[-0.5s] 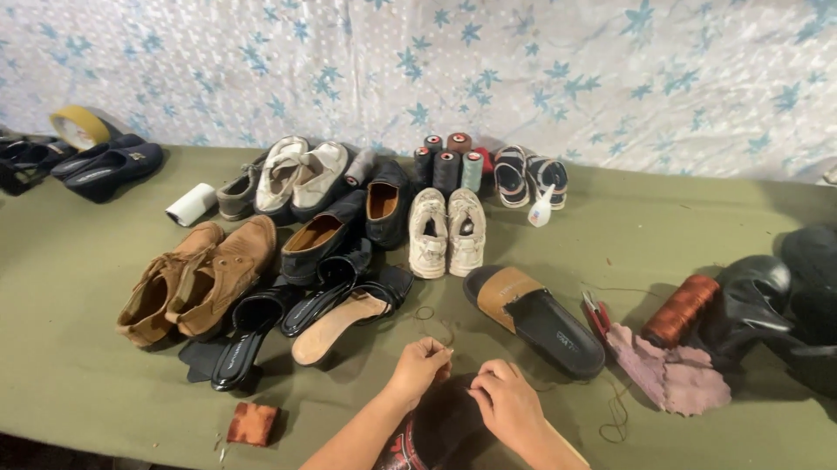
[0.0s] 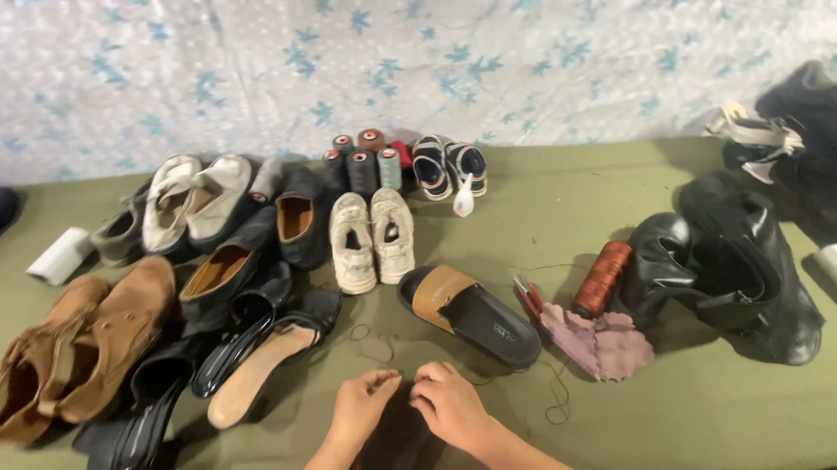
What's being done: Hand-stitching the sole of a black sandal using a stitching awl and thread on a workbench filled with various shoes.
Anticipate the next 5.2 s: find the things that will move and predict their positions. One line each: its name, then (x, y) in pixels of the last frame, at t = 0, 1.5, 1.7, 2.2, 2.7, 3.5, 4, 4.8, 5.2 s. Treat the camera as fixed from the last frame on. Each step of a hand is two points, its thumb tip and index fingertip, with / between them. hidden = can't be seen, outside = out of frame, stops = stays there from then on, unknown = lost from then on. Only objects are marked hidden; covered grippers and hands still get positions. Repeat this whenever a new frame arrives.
black slide sandal with red-logo strap: (399, 437) (374, 465) (377, 460) (378, 462) (383, 463) (385, 458) stops
stitching awl with wooden handle: hidden (499, 426) (499, 426) (499, 426) (480, 415) (504, 452) (466, 455) (449, 436) (446, 435)
left hand: (396, 379)/(397, 378) (397, 395)/(400, 399) (399, 387)/(400, 394) (395, 376)/(389, 388) (387, 376)/(382, 385) (382, 372)/(379, 382) (398, 395)/(399, 391) (396, 404)/(396, 397) (396, 404)/(397, 397)
right hand: (413, 399)/(415, 402) (415, 398)/(418, 402) (414, 407)/(419, 412) (413, 417)/(414, 417) (476, 438)/(471, 436) outside/(499, 439) outside/(456, 442) (460, 455)/(446, 418) (457, 453)/(444, 419)

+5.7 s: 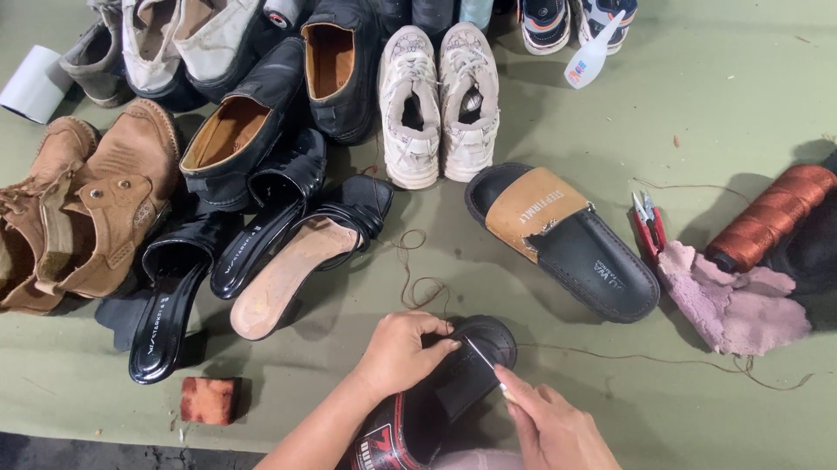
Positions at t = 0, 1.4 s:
black slide sandal with red-logo strap: (434, 396) (446, 373)
stitching awl with wooden handle: (505, 386) (483, 358)
right hand: (515, 409)/(499, 366) (490, 384)/(475, 350)

